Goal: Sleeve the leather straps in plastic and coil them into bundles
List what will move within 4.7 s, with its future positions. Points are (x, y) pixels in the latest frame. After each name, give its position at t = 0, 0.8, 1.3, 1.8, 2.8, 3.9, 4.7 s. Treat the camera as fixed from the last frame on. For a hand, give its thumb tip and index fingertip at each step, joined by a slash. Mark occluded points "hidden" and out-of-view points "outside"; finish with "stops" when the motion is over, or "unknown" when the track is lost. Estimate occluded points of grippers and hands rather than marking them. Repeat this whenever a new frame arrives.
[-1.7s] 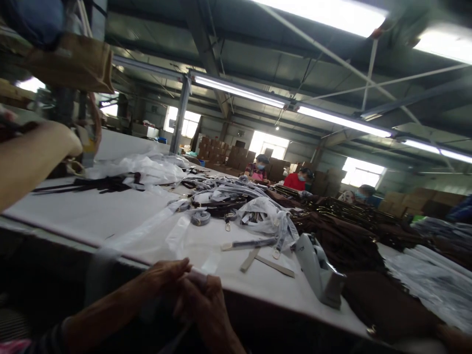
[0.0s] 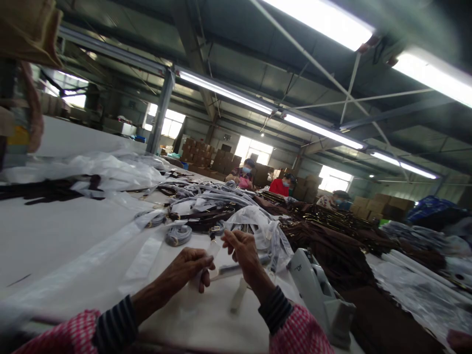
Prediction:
long translucent plastic sleeve: (201, 275) (174, 285) (192, 289) (205, 301) outside outside outside
brown leather strap with gold buckle: (214, 216) (216, 209) (243, 213) (270, 210) (262, 278) outside outside
left hand: (217, 258)/(212, 272) (200, 247)/(198, 256) (231, 247)/(225, 253) (264, 204)/(255, 212) outside outside outside
right hand: (225, 230)/(220, 244) (233, 209)/(233, 209) (270, 196)/(273, 204) (276, 220)/(277, 202) outside (308, 242)/(289, 259) (310, 248)/(292, 262)

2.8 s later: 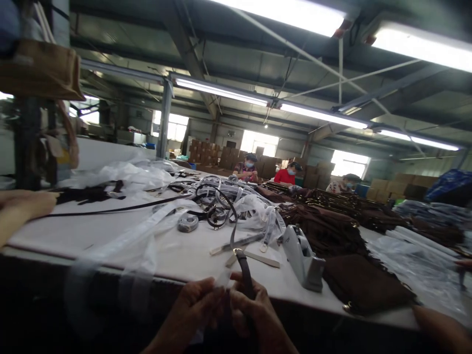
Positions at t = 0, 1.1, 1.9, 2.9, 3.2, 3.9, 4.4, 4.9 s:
long translucent plastic sleeve: (220, 293) (222, 331) (225, 334) (221, 315) (222, 310) (220, 323) (220, 321) (234, 287)
brown leather strap with gold buckle: (235, 231) (246, 260) (247, 257) (278, 223) (271, 221) (276, 226) (273, 231) (281, 240)
left hand: (229, 287)/(227, 307) (233, 335)/(224, 340) (238, 342)/(229, 345) (256, 290)/(254, 284) (255, 292)/(254, 282) (252, 279)/(253, 296) (257, 291)/(267, 274) (260, 294)/(266, 285)
right hand: (232, 293)/(227, 283) (262, 205)/(246, 215) (264, 209)/(247, 217) (274, 225)/(252, 231) (264, 229)/(244, 237) (265, 247)/(242, 253) (261, 262)/(241, 267) (264, 264)/(244, 266)

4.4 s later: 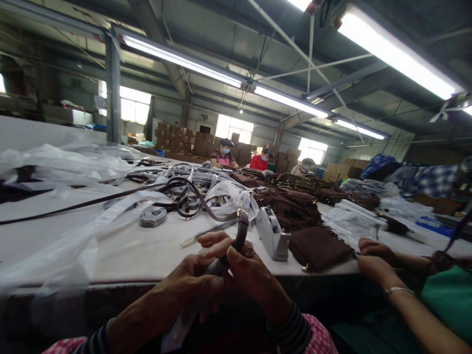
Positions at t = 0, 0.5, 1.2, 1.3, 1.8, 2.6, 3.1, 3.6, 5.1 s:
long translucent plastic sleeve: (186, 317) (203, 277) (196, 290) (184, 312) (198, 301) (243, 311) (256, 327) (267, 324) (227, 293)
brown leather strap with gold buckle: (242, 216) (250, 224) (244, 234) (247, 229) (264, 237) (328, 282) (291, 257) (390, 278) (263, 230)
left hand: (225, 278)/(238, 258) (231, 278)/(237, 268) (230, 274)/(215, 284) (229, 277)/(214, 287) (242, 287)/(234, 291) (264, 351)/(248, 328) (295, 342)/outside outside/(325, 333) (259, 290)/(257, 239)
right hand: (230, 249)/(208, 257) (233, 250)/(212, 255) (242, 229)/(231, 237) (238, 229)/(231, 237) (240, 262)/(237, 261) (293, 312)/(286, 321) (296, 270)/(275, 268) unknown

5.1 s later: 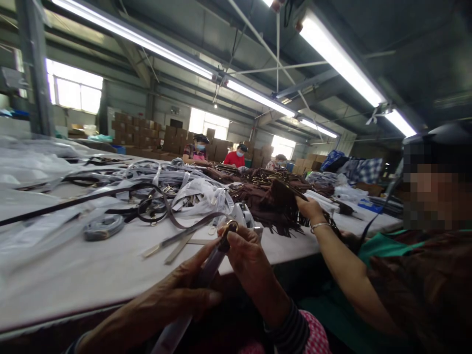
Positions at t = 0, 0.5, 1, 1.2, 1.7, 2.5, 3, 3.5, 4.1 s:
long translucent plastic sleeve: (190, 305) (191, 315) (178, 321) (211, 293) (194, 318) (189, 303) (197, 286) (198, 288) (153, 298)
brown leather strap with gold buckle: (231, 229) (232, 241) (242, 229) (243, 232) (241, 225) (249, 215) (250, 213) (246, 214) (217, 223)
left hand: (225, 294)/(227, 238) (237, 280)/(225, 293) (227, 285)/(214, 295) (241, 308)/(225, 322) (218, 346)/(228, 296) (228, 279)/(224, 235) (217, 285)/(204, 305) (230, 269)/(218, 296) (200, 262)/(206, 262)
right hand: (229, 234)/(224, 230) (234, 248)/(223, 247) (231, 252)/(224, 253) (230, 262)/(227, 256) (217, 247)/(223, 247) (228, 234)/(230, 239) (234, 225)/(237, 227) (232, 226)/(236, 229) (217, 254)/(218, 256)

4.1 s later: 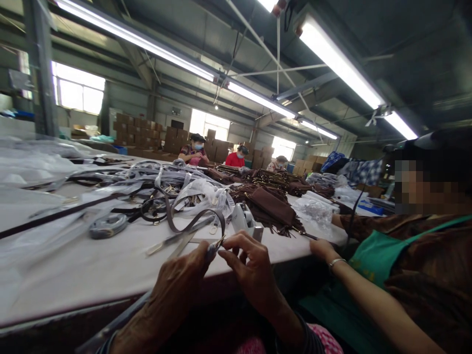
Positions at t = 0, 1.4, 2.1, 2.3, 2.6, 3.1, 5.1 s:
long translucent plastic sleeve: (159, 292) (206, 269) (216, 266) (229, 265) (234, 258) hidden hidden
brown leather strap with gold buckle: (220, 221) (220, 229) (243, 219) (255, 219) (245, 226) (240, 224) (231, 212)
left hand: (203, 259)/(209, 259) (196, 277)/(202, 278) (227, 270)/(222, 282) (238, 273)/(232, 292) (245, 262)/(233, 287) (245, 246)/(232, 286) unknown
right hand: (220, 251)/(221, 252) (224, 260)/(219, 268) (235, 229)/(237, 233) (242, 239)/(244, 245) (256, 217)/(235, 218) (249, 227)/(227, 222) (238, 174)/(199, 176)

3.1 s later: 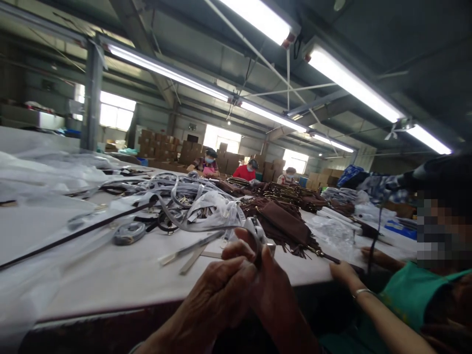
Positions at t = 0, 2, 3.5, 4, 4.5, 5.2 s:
long translucent plastic sleeve: hidden hidden (233, 219) (227, 220) (223, 220) hidden
brown leather strap with gold buckle: (254, 241) (246, 228) (294, 122) (279, 139) (267, 152) (262, 155)
right hand: (264, 245)/(242, 238) (253, 192)/(217, 193) (337, 97)/(276, 106) unknown

